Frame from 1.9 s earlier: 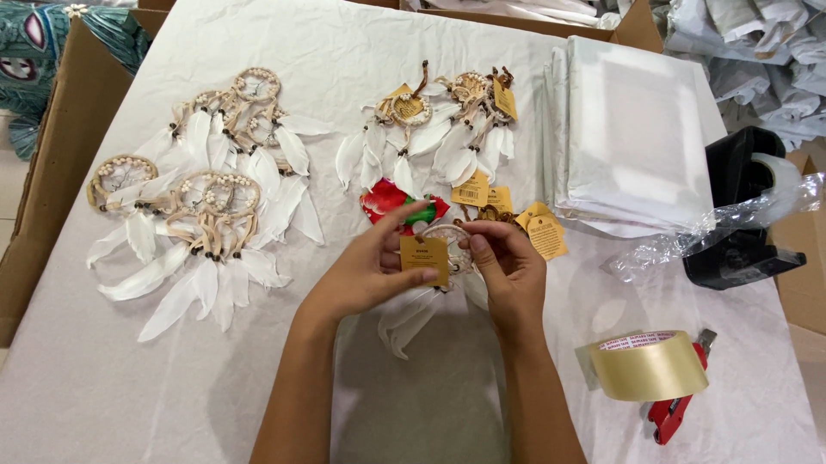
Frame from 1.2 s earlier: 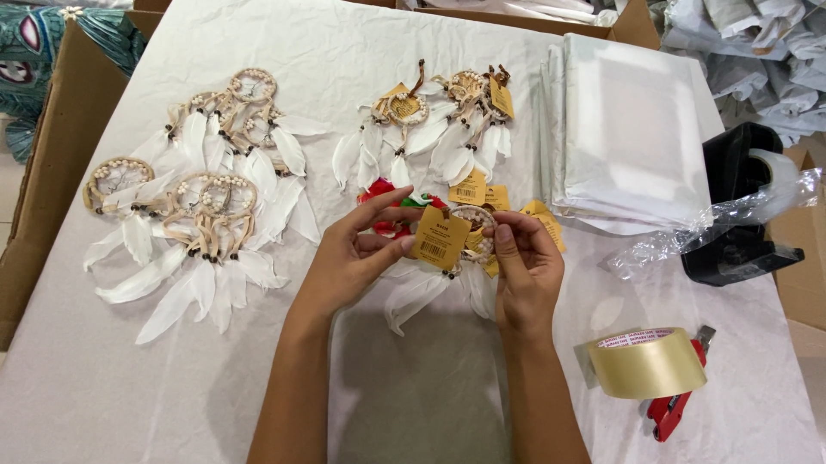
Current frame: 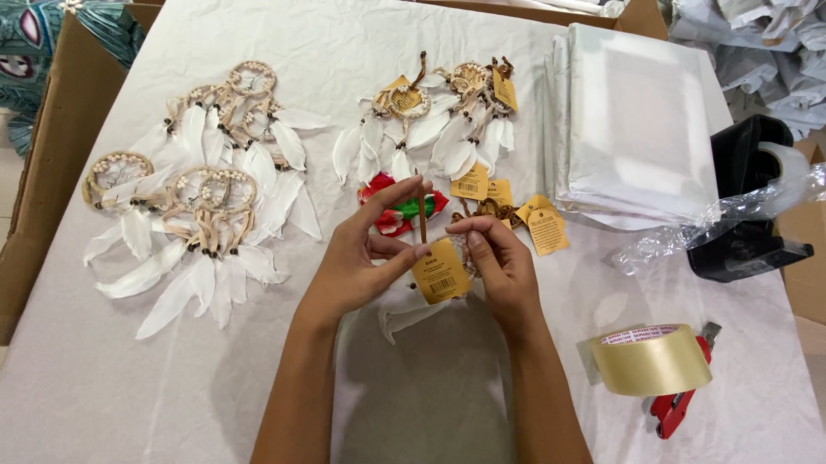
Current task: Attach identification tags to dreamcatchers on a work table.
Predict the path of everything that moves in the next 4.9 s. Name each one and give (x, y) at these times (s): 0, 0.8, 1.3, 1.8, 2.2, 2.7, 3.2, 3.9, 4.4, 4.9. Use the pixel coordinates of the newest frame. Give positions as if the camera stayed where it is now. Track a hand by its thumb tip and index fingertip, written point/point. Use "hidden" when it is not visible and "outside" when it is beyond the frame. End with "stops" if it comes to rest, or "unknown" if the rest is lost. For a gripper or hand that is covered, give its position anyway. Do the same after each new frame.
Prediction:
white feather dreamcatcher with yellow tag: (445, 277) (442, 276) (440, 276) (433, 281) (427, 271) (434, 257) (465, 257) (467, 86) (411, 63) (431, 108)
left hand: (426, 251)/(417, 174) (422, 260)/(403, 159) (424, 263)/(413, 166) (422, 268)/(408, 164) (403, 235)/(407, 169) (442, 273)/(446, 235) (448, 285)/(449, 276) (286, 175)/(298, 178) (290, 175)/(305, 174) (307, 175)/(319, 174)
right hand: (474, 231)/(450, 228) (464, 232)/(444, 227) (445, 249)/(446, 220) (445, 252)/(424, 240) (447, 256)/(431, 226) (458, 247)/(457, 193) (496, 226)/(512, 192) (507, 45)/outside (460, 1)/outside (462, 65)/(459, 33)

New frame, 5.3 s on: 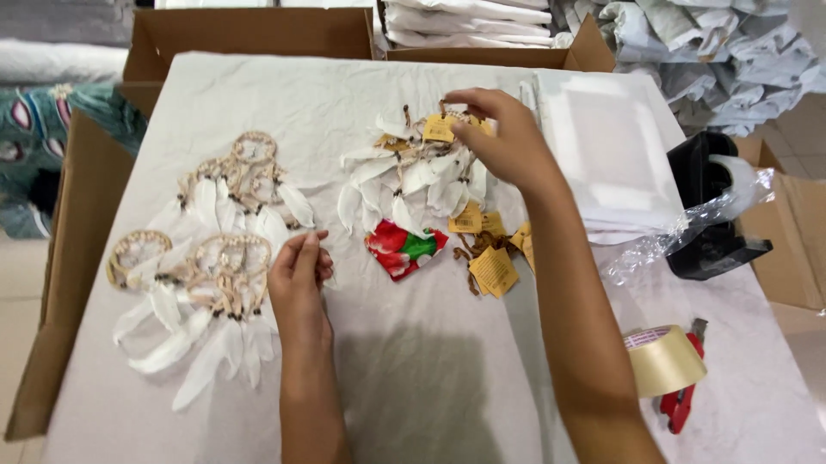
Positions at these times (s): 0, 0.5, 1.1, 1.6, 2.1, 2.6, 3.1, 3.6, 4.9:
white feather dreamcatcher: (252, 171) (252, 171) (252, 171) (252, 171) (252, 177) (263, 172) (429, 282) (389, 295) (436, 306)
left hand: (314, 236)/(321, 232) (295, 255)/(277, 259) (219, 202)/(203, 208) (264, 144)/(212, 148) (256, 124)/(236, 126) (242, 105)/(217, 107) (400, 241)/(376, 242) (333, 249)/(329, 257) (463, 327)/(453, 299)
right hand: (454, 129)/(444, 96) (435, 279)/(426, 267) (480, 262)/(474, 247) (489, 253)/(484, 242) (486, 256)/(479, 246) (485, 255)/(480, 244) (495, 267)/(442, 242) (425, 383)/(435, 420) (464, 259)/(464, 267)

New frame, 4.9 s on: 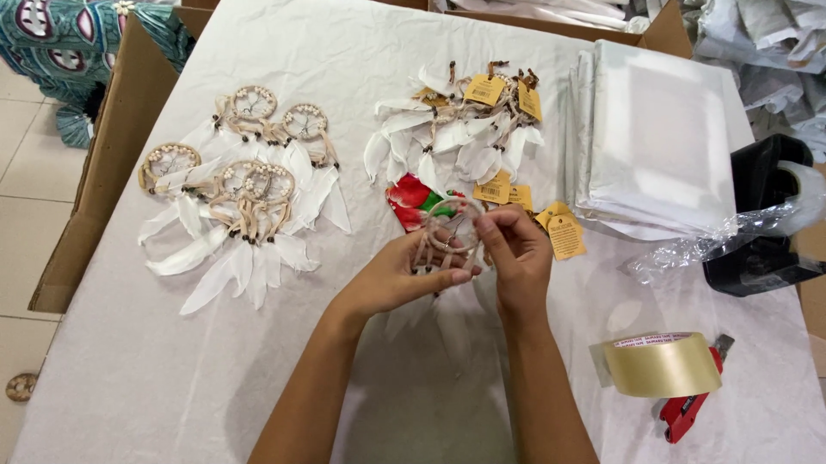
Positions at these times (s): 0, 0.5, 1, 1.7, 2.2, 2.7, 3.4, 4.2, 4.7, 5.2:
white feather dreamcatcher: (447, 258) (458, 257) (471, 241) (441, 261) (450, 258) (441, 268) (435, 282) (436, 301) stops
yellow paper tag: hidden hidden hidden hidden hidden hidden (511, 242) (522, 217) (463, 232) (452, 271)
left hand: (470, 280)/(465, 253) (463, 302)/(455, 325) (421, 308)/(410, 336) (428, 242)/(432, 213) (439, 293)/(447, 296) (419, 242)/(421, 230) (413, 255)/(416, 248) (414, 268)/(415, 255) (437, 234)/(437, 220) (441, 249)/(445, 236)
right hand: (484, 215)/(483, 224) (502, 209)/(498, 219) (531, 204)/(524, 210) (473, 220)/(472, 224) (485, 217)/(481, 223) (460, 226)/(463, 227) (498, 254)/(533, 239) (534, 214)/(543, 226) (453, 244)/(463, 232) (457, 252)/(462, 268)

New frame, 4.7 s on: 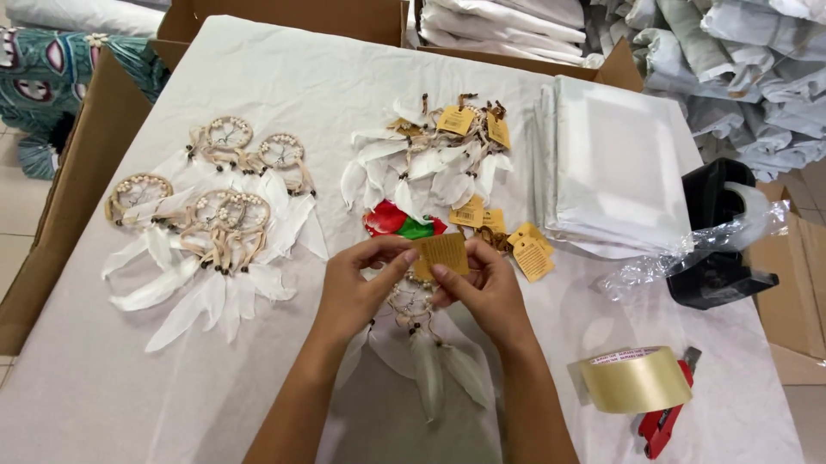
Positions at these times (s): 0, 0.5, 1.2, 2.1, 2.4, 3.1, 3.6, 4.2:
yellow paper tag: (441, 255) (432, 294) (432, 296) (439, 287) (441, 269) (420, 295) stops
left hand: (416, 258)/(416, 243) (420, 272)/(424, 260) (417, 273)/(417, 267) (411, 292)/(411, 285) (395, 268)/(394, 262) (393, 266)/(387, 265) (404, 251)/(401, 241) (410, 269)/(410, 248)
right hand: (432, 267)/(441, 255) (436, 275)/(442, 290) (437, 278)/(444, 292) (446, 271)/(452, 287) (452, 262)/(454, 273) (509, 241)/(505, 255) (500, 247)/(500, 242) (478, 251)/(461, 239)

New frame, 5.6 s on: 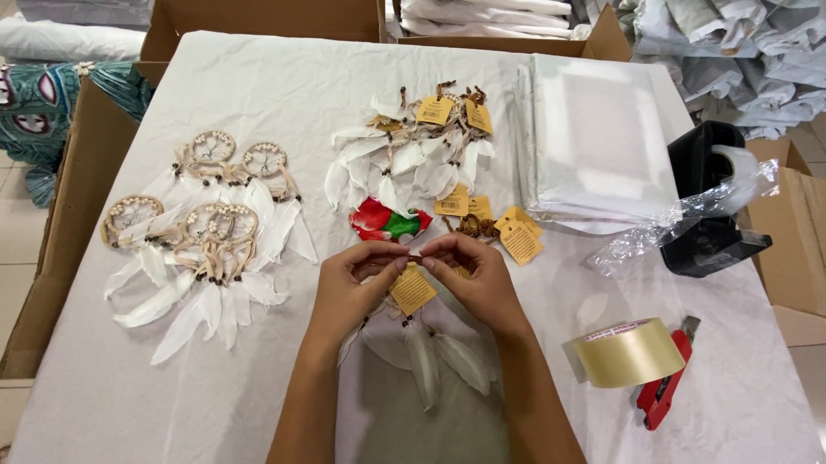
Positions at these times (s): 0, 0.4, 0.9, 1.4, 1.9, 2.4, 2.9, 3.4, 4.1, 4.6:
yellow paper tag: (412, 289) (412, 289) (412, 289) (412, 289) (412, 289) (412, 289) (412, 289) (412, 289) (401, 281) (399, 278)
brown cord loop: (414, 258) (406, 262) (401, 261) (398, 252) (398, 252) (399, 246) (414, 258) (434, 245) (421, 246) (428, 270)
left hand: (409, 263)/(407, 244) (400, 264)/(397, 251) (386, 253)/(385, 241) (370, 241)/(367, 230) (364, 242)/(362, 230) (360, 242)/(359, 231) (383, 246)/(383, 234) (388, 254)/(384, 240) (401, 283)/(383, 268) (403, 283)/(383, 263)
right hand: (419, 262)/(420, 248) (418, 263)/(416, 255) (418, 267)/(413, 259) (424, 267)/(423, 252) (433, 255)/(432, 261) (432, 259)/(434, 246) (437, 246)/(433, 246) (442, 241)/(431, 237) (429, 250)/(420, 235) (400, 290)/(406, 260)

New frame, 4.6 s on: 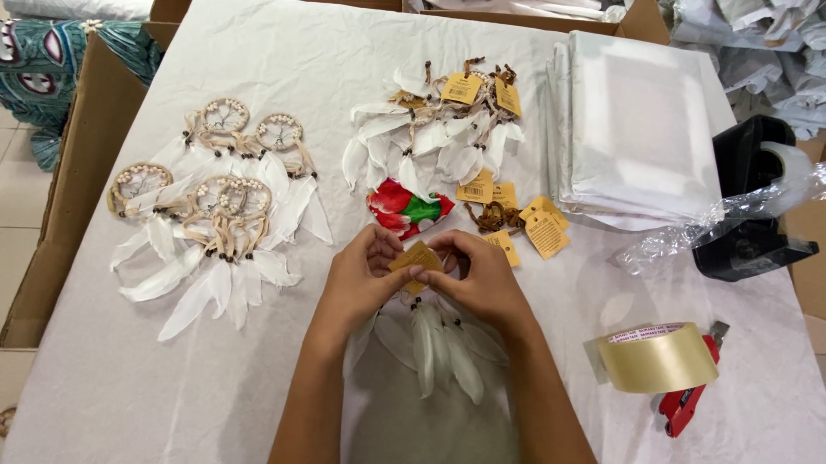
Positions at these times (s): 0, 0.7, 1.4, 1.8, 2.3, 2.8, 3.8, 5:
yellow paper tag: (417, 266) (427, 248) (424, 261) (423, 261) (423, 266) stops
brown cord loop: (448, 259) (470, 251) hidden hidden hidden hidden hidden hidden
left hand: (420, 271)/(400, 249) (412, 257)/(403, 242) (410, 254)/(406, 239) (411, 253)/(410, 238) (413, 254)/(411, 239) (417, 255)/(415, 238) (412, 250)/(415, 236) (421, 266)/(411, 251)
right hand: (417, 278)/(424, 247) (436, 244)/(440, 232) (435, 245)/(434, 238) (428, 247)/(421, 242) (437, 246)/(422, 245) (427, 253)/(422, 245) (425, 249)/(430, 248) (422, 258)/(422, 254)

